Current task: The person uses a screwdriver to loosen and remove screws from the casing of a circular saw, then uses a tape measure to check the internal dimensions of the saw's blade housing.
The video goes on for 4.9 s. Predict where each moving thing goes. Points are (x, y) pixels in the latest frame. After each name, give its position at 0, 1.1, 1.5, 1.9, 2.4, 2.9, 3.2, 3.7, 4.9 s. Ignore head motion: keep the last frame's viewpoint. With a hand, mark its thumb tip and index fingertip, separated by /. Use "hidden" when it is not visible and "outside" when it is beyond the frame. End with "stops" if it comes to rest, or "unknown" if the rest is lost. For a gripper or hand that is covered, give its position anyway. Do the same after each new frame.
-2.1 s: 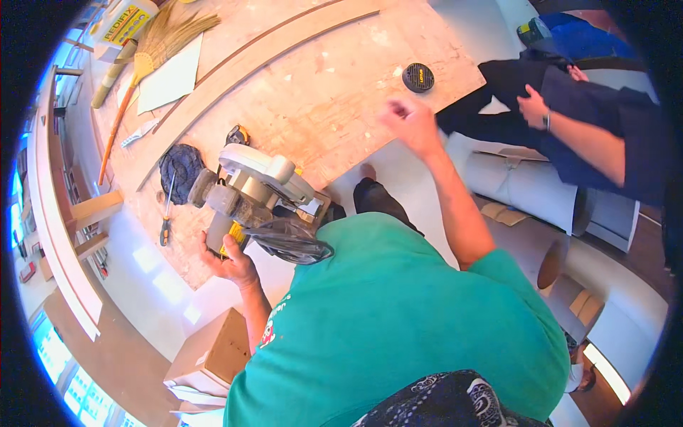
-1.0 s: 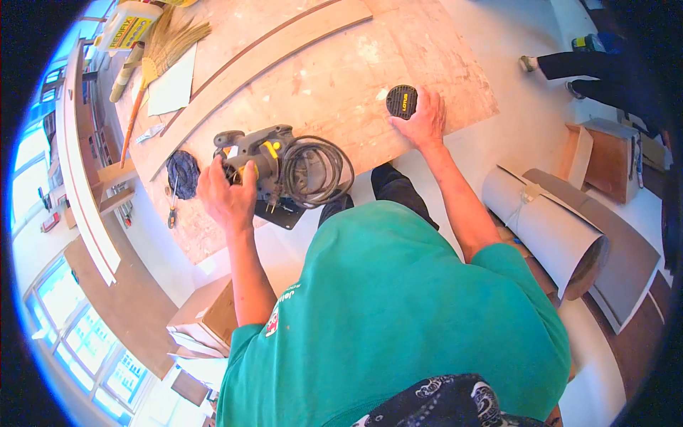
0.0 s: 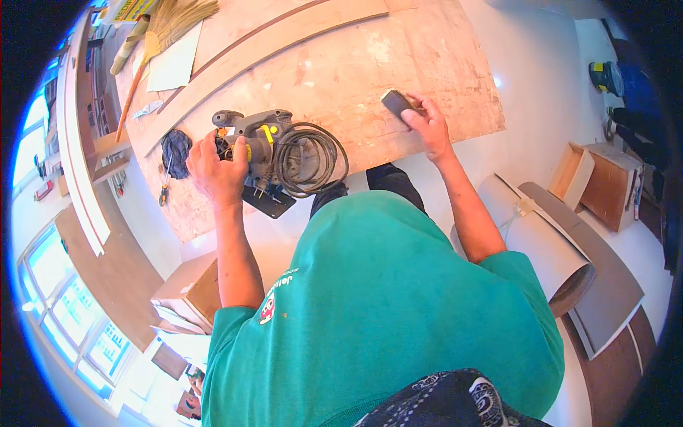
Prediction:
round black vented motor cap: (398, 106) (396, 100) (396, 94) (397, 101) (395, 101) (368, 94) (291, 129) (242, 157) (196, 154)
left hand: (240, 140)/(214, 131) (241, 138)/(216, 131) (242, 138)/(216, 131) (249, 139)/(193, 130) (254, 182)/(205, 179) (241, 194)/(206, 188) (224, 185)/(194, 176) (207, 180)/(186, 166) (218, 173)/(195, 144)
right hand: (407, 111)/(407, 97) (421, 90)/(387, 94) (391, 105)/(413, 78) (393, 116)/(413, 80) (395, 114)/(410, 78) (366, 111)/(385, 68) (305, 145)/(315, 88) (263, 168)/(261, 116) (235, 163)/(203, 115)

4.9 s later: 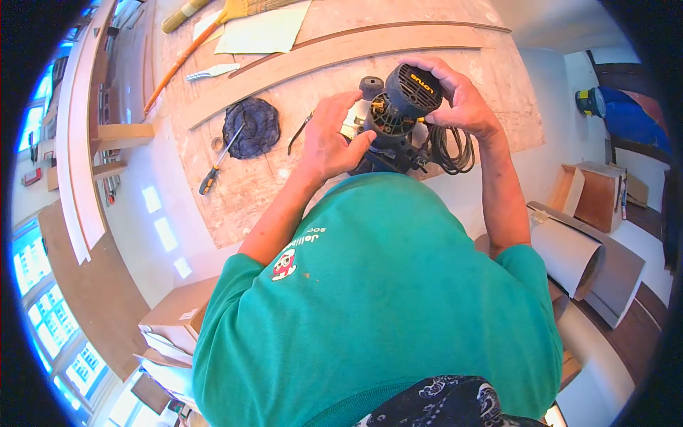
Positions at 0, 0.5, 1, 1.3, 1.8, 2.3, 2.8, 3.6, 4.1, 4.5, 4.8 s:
round black vented motor cap: (414, 90) (395, 106) (395, 107) (393, 99) (396, 104) (393, 108) (394, 104) (385, 109) (383, 107) (391, 110) (390, 108)
left hand: (368, 134)/(359, 92) (366, 140)/(358, 103) (371, 134)/(367, 101) (373, 119)/(368, 96) (371, 120)/(370, 103) (372, 126)/(367, 106) (384, 129)/(370, 88) (385, 135)/(374, 88) (383, 132)/(370, 88) (388, 136)/(379, 93) (385, 138)/(375, 95)
right hand: (431, 117)/(404, 63) (412, 131)/(379, 83) (408, 134)/(397, 77) (408, 124)/(400, 75) (414, 129)/(399, 82) (398, 137)/(398, 84) (395, 135)/(407, 81) (405, 128)/(404, 113) (411, 119)/(406, 105) stops

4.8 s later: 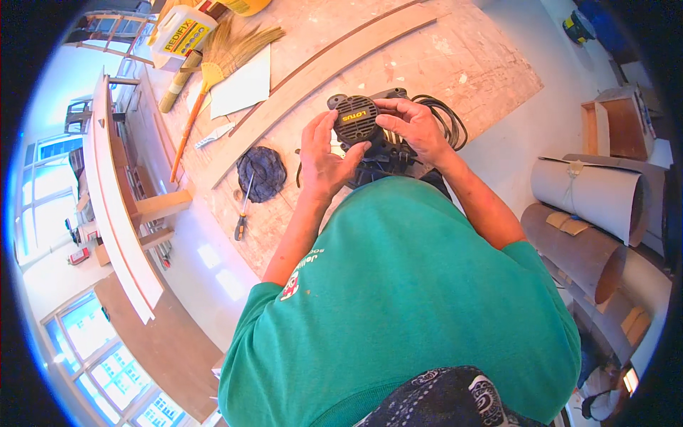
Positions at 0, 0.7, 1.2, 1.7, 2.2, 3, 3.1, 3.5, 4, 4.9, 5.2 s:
round black vented motor cap: (355, 118) (362, 114) (368, 112) (367, 110) (365, 112) (368, 113) (370, 114) (367, 113) (362, 117) stops
screwdriver with black and yellow handle: (243, 209) (243, 209) (243, 209) (243, 209) (243, 209) (243, 209) (243, 209) (251, 202) (213, 191) (247, 132) (242, 133)
left hand: (364, 147)/(335, 112) (350, 136)/(338, 103) (355, 131)/(344, 103) (353, 132)/(342, 100) (363, 135)/(345, 97) (360, 142)/(338, 103) (317, 136)/(297, 116) (237, 214)/(246, 229) (183, 197)/(167, 208) (295, 107)/(206, 75) (291, 108)/(204, 79)
right hand: (379, 118)/(372, 104) (381, 103)/(376, 101) (388, 101)/(379, 99) (388, 102)/(381, 99) (386, 107)/(383, 102) (370, 136)/(374, 88) (369, 137)/(369, 86) (363, 137)/(365, 88) (354, 145)/(363, 90) unknown

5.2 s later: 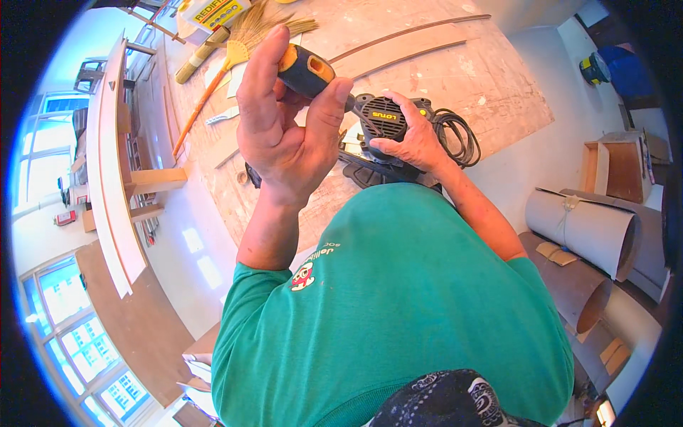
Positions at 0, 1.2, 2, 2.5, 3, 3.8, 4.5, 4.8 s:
round black vented motor cap: (384, 120) (393, 119) hidden hidden hidden hidden (398, 125) (388, 122)
screwdriver with black and yellow handle: (332, 88) (305, 94) hidden hidden hidden hidden (233, 108) (336, 58)
left hand: (347, 88)/(274, 35) (352, 85)/(353, 42) (393, 80)/(387, 55) (402, 83)/(384, 54) (415, 94)/(400, 67) (424, 97)/(414, 57) (377, 83)/(351, 42) (373, 81)/(353, 37)
right hand: (374, 144)/(386, 94) (376, 144)/(391, 93) (376, 143)/(379, 98) (366, 141)/(371, 102) (375, 141)/(382, 99) (389, 140)/(401, 95) (377, 146)/(393, 95) (374, 147)/(388, 96)

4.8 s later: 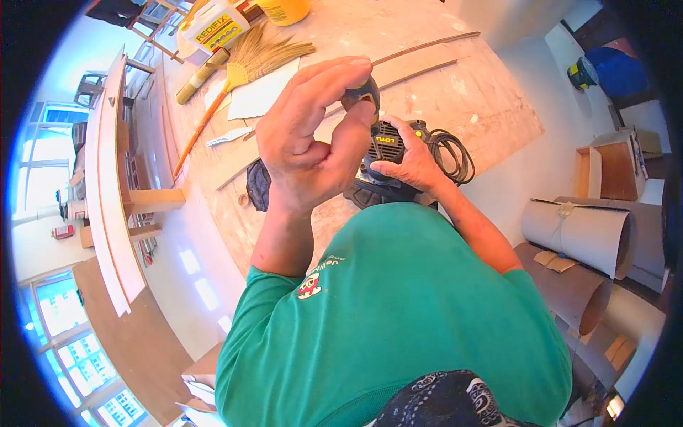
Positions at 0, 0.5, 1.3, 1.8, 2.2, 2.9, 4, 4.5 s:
screwdriver with black and yellow handle: (366, 104) (370, 78) (370, 72) (374, 71) (391, 60) (362, 74) (370, 78) (374, 68)
left hand: (376, 108)/(359, 69) (379, 74)/(348, 33) (384, 65)/(358, 29) (395, 71)/(374, 33) (406, 62)/(393, 31) (386, 64)/(370, 33) (405, 59)/(376, 36) (390, 50)/(383, 36)
right hand: (373, 169)/(385, 119) (373, 168)/(385, 117) (373, 168)/(385, 116) (372, 168)/(383, 115) (378, 165)/(391, 118) (375, 168)/(389, 118) (382, 162)/(395, 115) (374, 137)/(377, 121)

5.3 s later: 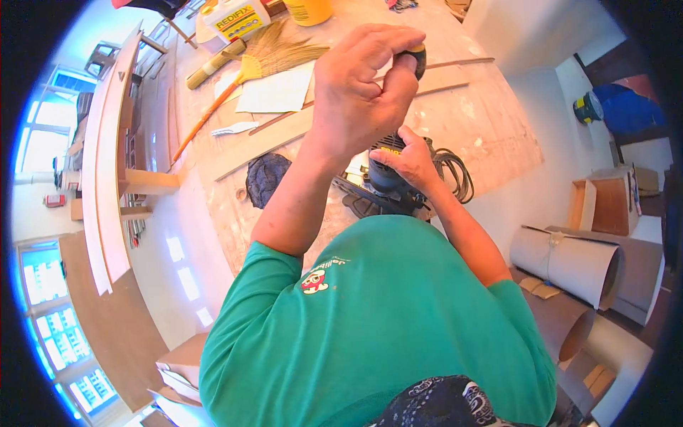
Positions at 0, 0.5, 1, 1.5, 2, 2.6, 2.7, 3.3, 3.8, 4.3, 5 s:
screwdriver with black and yellow handle: (411, 75) (404, 84) (405, 81) (405, 84) (405, 86) (399, 84) (401, 83) (404, 83) (409, 94) (409, 93) (398, 106)
left hand: (410, 60)/(420, 40) (419, 55)/(417, 32) (416, 49)/(418, 28) (411, 39)/(413, 23) (420, 42)/(415, 24) (410, 46)/(405, 30) (407, 45)/(408, 29) (404, 43)/(414, 29) (431, 59)/(428, 41) (427, 64)/(427, 45) (422, 57)/(420, 41)
right hand: (371, 155)/(382, 131) (372, 155)/(381, 133) (371, 153)/(382, 134) (371, 153)/(383, 133) (371, 153)/(384, 133) (371, 154)/(382, 132) (373, 154)/(384, 134) (373, 154)/(384, 132) (395, 138)/(415, 114) (487, 414)/outside (440, 161)/(434, 137)

